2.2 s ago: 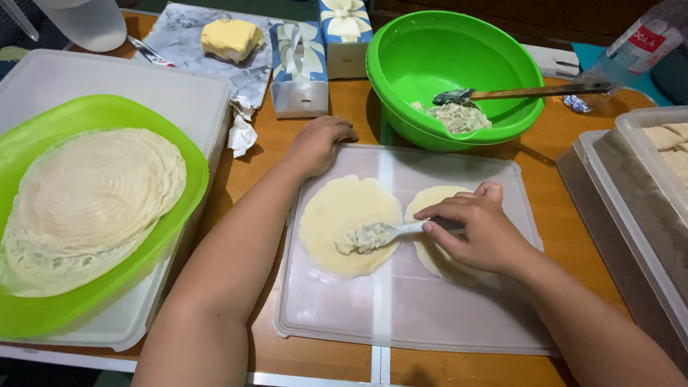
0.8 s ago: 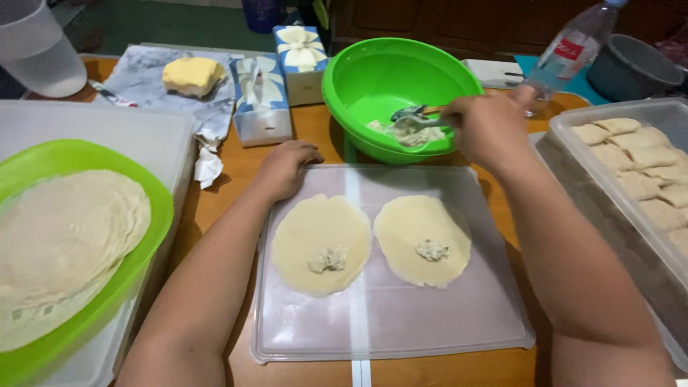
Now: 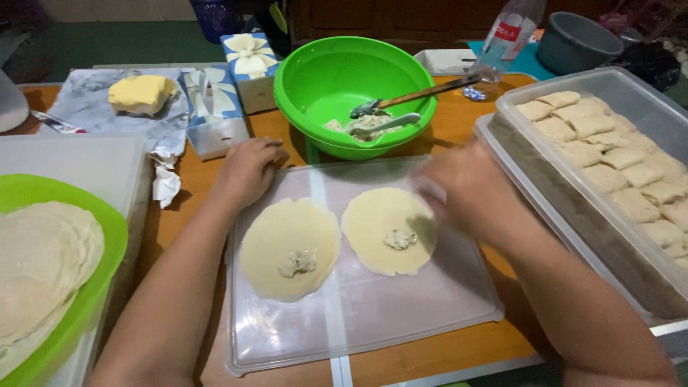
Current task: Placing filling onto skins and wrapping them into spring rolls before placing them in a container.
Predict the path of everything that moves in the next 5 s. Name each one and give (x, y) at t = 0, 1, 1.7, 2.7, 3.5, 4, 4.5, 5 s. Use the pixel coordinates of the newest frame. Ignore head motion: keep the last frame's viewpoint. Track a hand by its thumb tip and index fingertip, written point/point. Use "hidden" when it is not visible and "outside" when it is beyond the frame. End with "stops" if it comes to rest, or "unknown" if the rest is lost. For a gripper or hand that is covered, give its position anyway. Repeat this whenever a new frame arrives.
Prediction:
round spring roll skin with filling: (389, 231) (393, 225) (394, 223) (389, 216) (390, 213) (395, 213) stops
left hand: (269, 167)/(284, 154) (393, 285)/(395, 277) (393, 278)/(397, 270) (386, 250)/(393, 240) (400, 261)/(403, 226) (398, 263)/(398, 225) (392, 274)/(387, 226) (390, 276)/(386, 225)
right hand: (426, 188)/(419, 177) (434, 278)/(429, 268) (428, 273)/(429, 262) (417, 225)/(416, 200) (411, 222)/(412, 190) (407, 259)/(404, 222) (408, 254)/(404, 221) (405, 262)/(402, 219)

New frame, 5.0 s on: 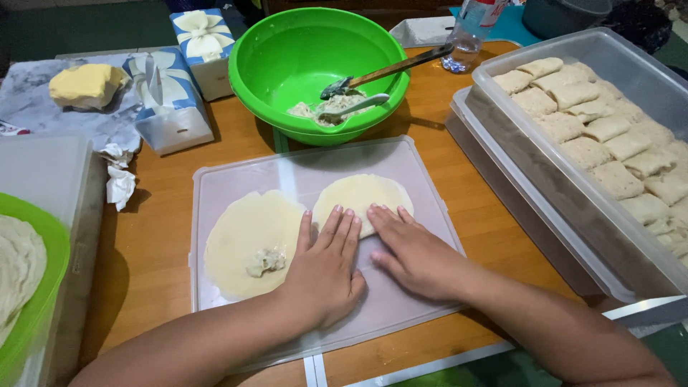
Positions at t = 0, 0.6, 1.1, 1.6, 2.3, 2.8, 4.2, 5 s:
round spring roll skin with filling: (363, 204) (362, 205) (365, 206) (358, 208) (366, 205) (368, 201) (375, 204) (377, 203)
left hand: (358, 272)/(353, 218) (357, 269)/(351, 216) (357, 269)/(344, 212) (319, 216)/(313, 178) (330, 197)/(323, 182) (342, 184)/(339, 179) (359, 238)/(364, 201) (368, 235)/(368, 210)
right hand: (372, 257)/(370, 210) (378, 271)/(389, 207) (384, 274)/(405, 204) (379, 249)/(384, 203) (341, 264)/(329, 235) (358, 250)/(345, 234) (377, 256)/(376, 224) (410, 217)/(415, 216)

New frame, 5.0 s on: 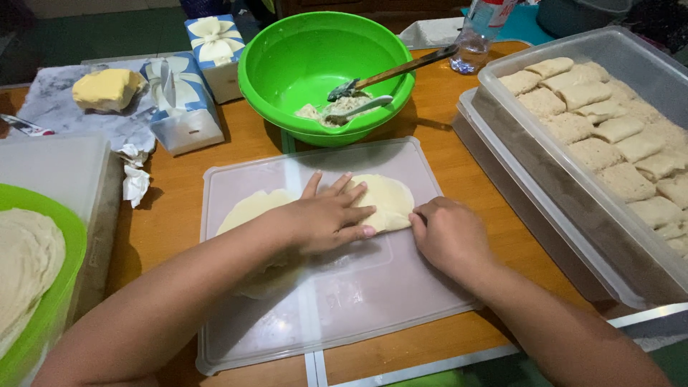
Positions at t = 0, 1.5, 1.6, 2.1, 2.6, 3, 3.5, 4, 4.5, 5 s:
round spring roll skin with filling: (382, 203) (384, 209) (385, 208) (370, 207) (368, 207) (368, 207) (365, 204) stops
left hand: (371, 233)/(373, 209) (403, 195)/(407, 189) (401, 194)/(405, 186) (371, 194)/(378, 186) (355, 212)/(361, 204) (349, 204)/(361, 193) (360, 252)/(371, 221) (365, 243)/(365, 221) (364, 233)/(358, 221) (357, 203)/(352, 203)
right hand: (414, 217)/(419, 216) (408, 215)/(427, 188) (408, 219)/(420, 189) (392, 216)/(394, 208) (378, 239)/(374, 223) (386, 241)/(380, 229) (383, 248)/(380, 224) (386, 238)/(376, 218) (382, 226)/(375, 209) (380, 202)/(371, 198)

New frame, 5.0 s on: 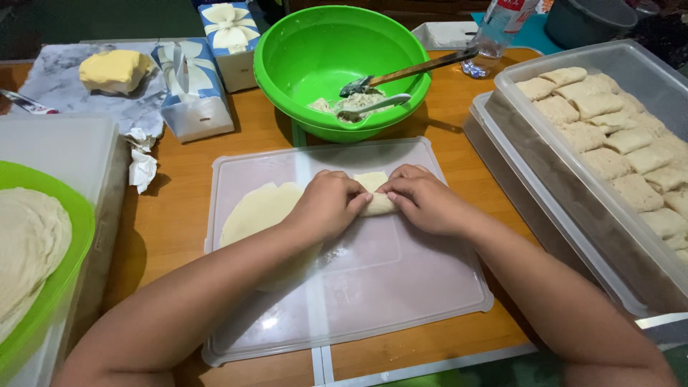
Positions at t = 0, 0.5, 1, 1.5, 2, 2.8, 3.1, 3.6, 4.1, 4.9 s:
round spring roll skin with filling: (374, 195) (376, 193) (377, 192) (372, 195) (375, 190) (371, 182) (372, 182) (372, 174) (364, 176) (365, 184)
left hand: (370, 198)/(364, 197) (367, 193)/(362, 189) (364, 204)/(362, 193) (362, 227)/(357, 215) (363, 204)/(365, 195) (354, 173)/(354, 170) (351, 186)/(369, 173) (360, 188)/(367, 164) (353, 170)/(363, 163) (355, 180)/(358, 176)
right hand: (392, 198)/(382, 193) (386, 191)/(382, 187) (395, 178)/(387, 177) (392, 221)/(379, 193) (388, 202)/(381, 182) (383, 178)/(377, 172) (381, 172)/(377, 160) (379, 186)/(376, 166) (382, 167)/(370, 164) (380, 176)/(366, 173)

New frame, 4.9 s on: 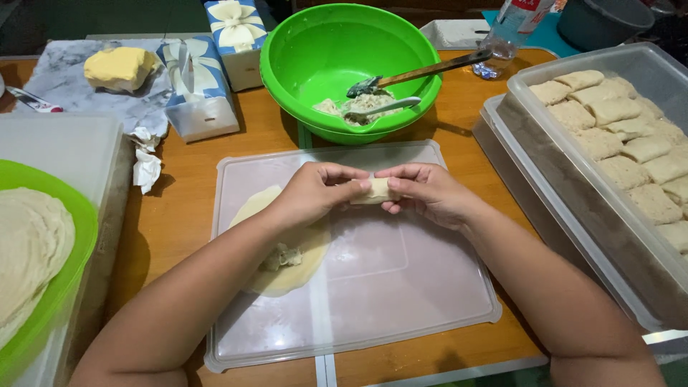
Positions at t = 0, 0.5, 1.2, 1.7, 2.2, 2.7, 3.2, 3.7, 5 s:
round spring roll skin with filling: (375, 190) (370, 193) (373, 188) (371, 188) (375, 186) (368, 181) (369, 181) (366, 182) outside
left hand: (365, 186)/(368, 182) (366, 194)/(365, 184) (365, 204)/(366, 179) (362, 197)/(363, 179) (364, 202)/(365, 167) (355, 184)/(364, 166) (348, 169)/(363, 165) (357, 193)/(363, 168) (420, 211)/(419, 164)
right hand: (391, 183)/(376, 179) (386, 186)/(374, 183) (379, 194)/(371, 179) (385, 193)/(374, 177) (381, 195)/(375, 175) (398, 178)/(378, 159) (388, 185)/(378, 161) (384, 194)/(375, 165) outside

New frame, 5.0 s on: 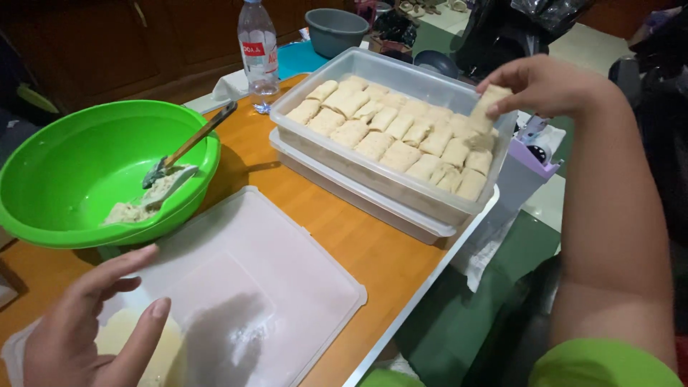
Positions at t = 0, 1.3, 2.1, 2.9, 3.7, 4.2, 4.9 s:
round spring roll skin with filling: (488, 109) (483, 135) (476, 137) hidden hidden hidden hidden
round spring roll skin with filling: (142, 350) (142, 350) (142, 350) (173, 333) (149, 338) (126, 357) (125, 365)
left hand: (166, 303)/(139, 264) (198, 292)/(199, 273) (131, 308)/(127, 283) (104, 314)/(97, 298) (65, 381)/(63, 371) outside outside
right hand: (489, 115)/(480, 92) (488, 134)/(485, 124) (503, 113)/(485, 100) (167, 310)/(163, 302) outside outside outside

